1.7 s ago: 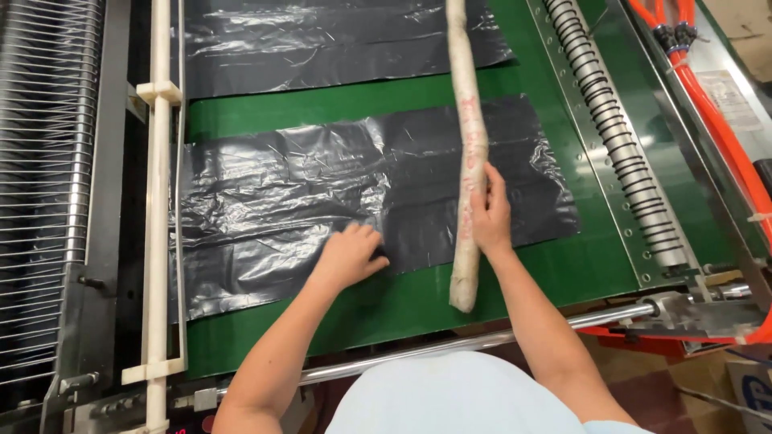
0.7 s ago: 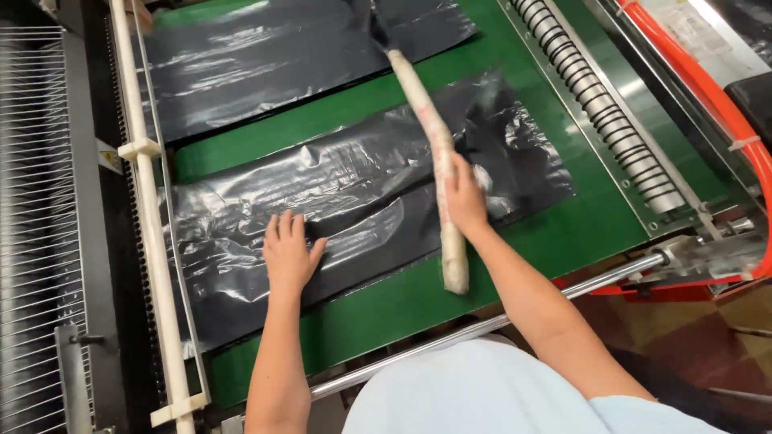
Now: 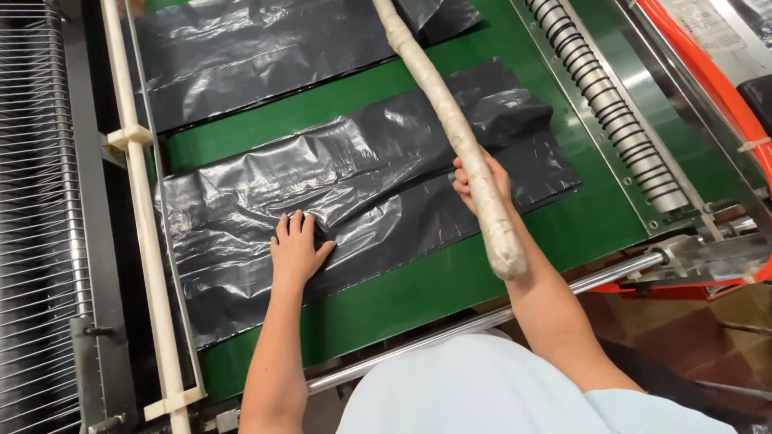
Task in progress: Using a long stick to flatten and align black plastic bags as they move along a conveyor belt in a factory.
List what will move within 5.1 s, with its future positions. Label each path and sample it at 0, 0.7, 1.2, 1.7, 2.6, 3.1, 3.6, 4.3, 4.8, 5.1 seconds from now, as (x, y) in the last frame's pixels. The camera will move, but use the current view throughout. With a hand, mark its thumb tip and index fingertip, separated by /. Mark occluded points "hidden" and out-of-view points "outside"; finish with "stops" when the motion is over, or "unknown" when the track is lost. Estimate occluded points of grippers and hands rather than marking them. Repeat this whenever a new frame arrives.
long white wrapped stick with red writing: (442, 102) (409, 69) (435, 103) (434, 99) (369, 122) (435, 100) (249, 157) (389, 109) (447, 91) (339, 107)
left hand: (332, 245)/(311, 220) (327, 254)/(297, 229) (339, 243)/(315, 214) (341, 236)/(314, 208) (310, 235)/(281, 211) (328, 238)/(302, 215) (250, 224)/(216, 207) (317, 240)/(293, 216) (334, 241)/(309, 215) (287, 222)/(260, 201)
right hand: (480, 153)/(469, 142) (438, 195)/(443, 162) (451, 174)/(454, 146) (451, 170)/(458, 143) (417, 192)/(415, 166) (445, 169)/(452, 144) (386, 253)/(374, 224) (424, 183)/(427, 156) (454, 166)/(462, 143) (406, 211)/(402, 181)

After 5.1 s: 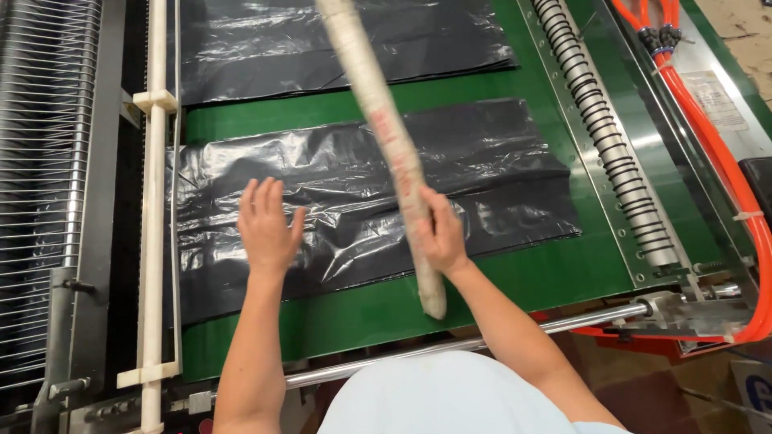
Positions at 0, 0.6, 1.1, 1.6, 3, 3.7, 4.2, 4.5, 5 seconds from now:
long white wrapped stick with red writing: (376, 108) (254, 147) (455, 126) (464, 122) (473, 127) (222, 172) (432, 128) (463, 122) (463, 118)
left hand: (300, 209)/(281, 184) (276, 207)/(251, 185) (336, 242)/(313, 211) (334, 238)/(312, 208) (340, 230)/(316, 206) (254, 203)/(237, 190) (314, 228)/(293, 204) (328, 229)/(305, 204) (323, 228)/(306, 202)
right hand: (420, 218)/(421, 190) (377, 251)/(366, 225) (461, 190)/(471, 170) (469, 187)/(478, 167) (472, 187)/(481, 168) (368, 275)/(354, 244) (449, 195)/(455, 173) (470, 183)/(478, 164) (466, 184)/(475, 164)

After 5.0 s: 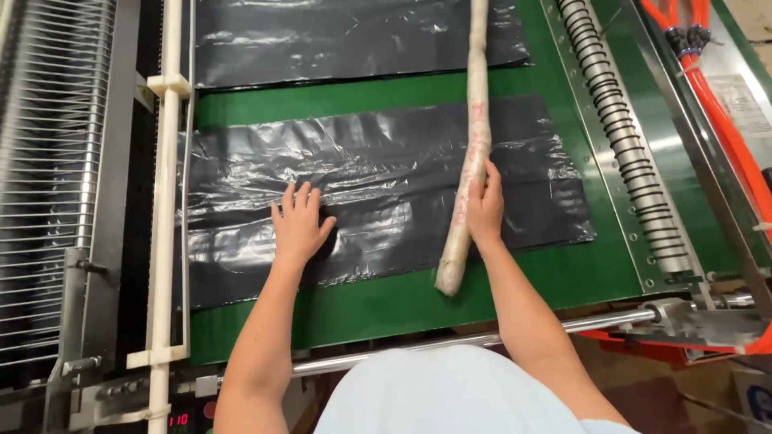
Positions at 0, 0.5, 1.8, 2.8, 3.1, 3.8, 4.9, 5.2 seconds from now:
long white wrapped stick with red writing: (479, 115) (234, 137) (365, 172) (495, 115) (491, 104) (246, 147) (266, 144) (262, 136)
left hand: (332, 220)/(316, 193) (269, 196)/(249, 177) (282, 180)/(261, 164) (343, 238)/(326, 204) (340, 230)/(323, 196) (279, 189)/(253, 169) (310, 205)/(288, 174) (308, 202)/(291, 173)
right hand: (478, 182)/(488, 162) (387, 260)/(376, 233) (401, 226)/(395, 203) (493, 178)/(503, 158) (484, 179)/(496, 156) (375, 263)/(362, 234) (374, 266)/(370, 228) (377, 258)/(369, 224)

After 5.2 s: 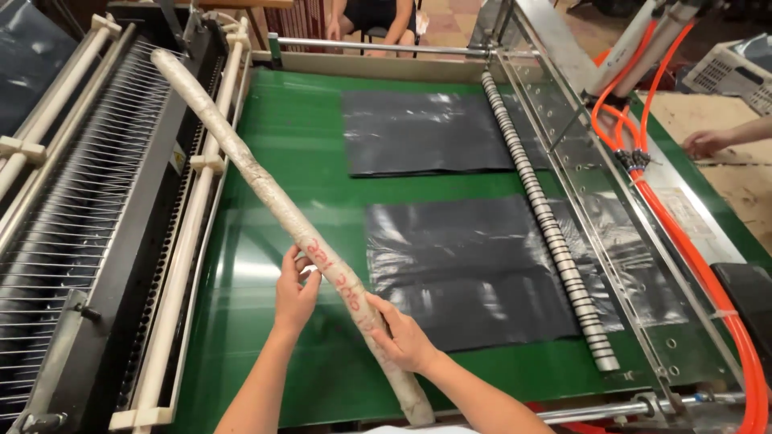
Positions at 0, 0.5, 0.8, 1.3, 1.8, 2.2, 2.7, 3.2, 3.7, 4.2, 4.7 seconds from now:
long white wrapped stick with red writing: (283, 211) (287, 207) (283, 203) (394, 222) (480, 219) (466, 210) (375, 200) (273, 224) (470, 215) (445, 203) (256, 221)
left hand: (315, 271)/(302, 244) (318, 273)/(304, 244) (310, 271)/(293, 238) (344, 295)/(333, 270) (370, 350)/(373, 317) (375, 340)/(373, 316) (351, 278)/(333, 252) (296, 266)/(276, 244) (349, 310)/(339, 280) (350, 289)/(335, 265) (290, 274)/(269, 246)
right hand: (374, 329)/(369, 296) (373, 330)/(371, 295) (362, 334)/(361, 296) (419, 284)/(425, 263) (474, 269)/(487, 252) (470, 264)/(481, 247) (414, 292)/(417, 260) (374, 332)/(365, 304) (467, 267)/(478, 248) (449, 270)/(459, 247) (372, 338)/(364, 308)

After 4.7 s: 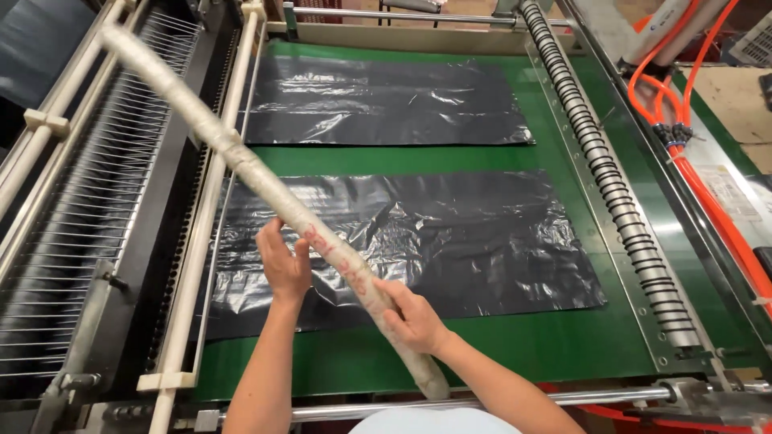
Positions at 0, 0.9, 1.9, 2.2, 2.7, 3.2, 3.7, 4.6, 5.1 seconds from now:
long white wrapped stick with red writing: (271, 193) (499, 195) (331, 206) (465, 199) (482, 190) (511, 186) (390, 164) (511, 177) (277, 195)
left hand: (305, 246)/(284, 218) (365, 281)/(351, 254) (334, 242)/(310, 221) (354, 264)/(334, 242) (363, 279)/(346, 251) (360, 279)/(347, 254) (381, 275)/(369, 251) (375, 296)/(369, 264) (317, 256)/(288, 218)
right hand: (385, 312)/(377, 282) (491, 246)/(502, 229) (394, 292)/(390, 264) (470, 249)/(479, 227) (489, 243)/(495, 227) (511, 237)/(521, 219) (437, 278)/(439, 250) (496, 244)/(510, 225) (395, 313)/(384, 284)

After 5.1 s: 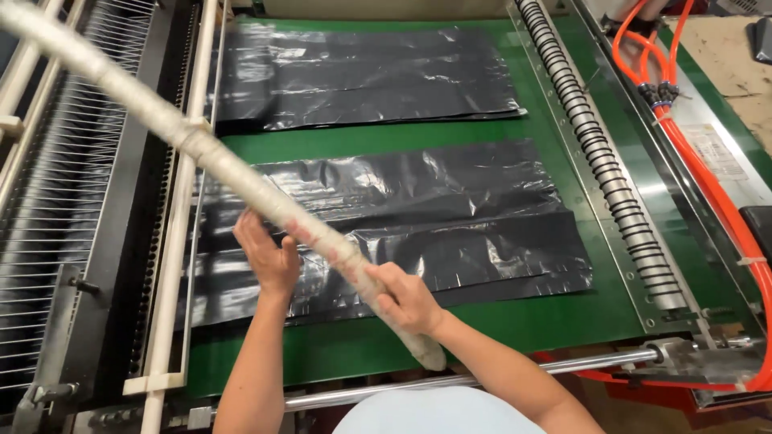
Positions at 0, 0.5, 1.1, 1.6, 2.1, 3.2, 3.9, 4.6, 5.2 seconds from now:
long white wrapped stick with red writing: (247, 184) (453, 168) (439, 161) (256, 192) (421, 167) (405, 138) (482, 168) (439, 145) (303, 174)
left hand: (295, 245)/(262, 208) (346, 265)/(326, 238) (341, 254)/(324, 228) (290, 225)/(259, 207) (325, 252)/(307, 224) (300, 226)/(274, 208) (355, 276)/(340, 240) (341, 251)/(329, 225) (305, 236)/(282, 215)
right hand: (381, 297)/(368, 268) (461, 226)/(470, 207) (449, 227)/(457, 203) (386, 294)/(373, 267) (442, 230)/(445, 209) (432, 248)/(439, 218) (477, 223)/(487, 203) (451, 231)/(457, 204) (391, 273)/(386, 247)

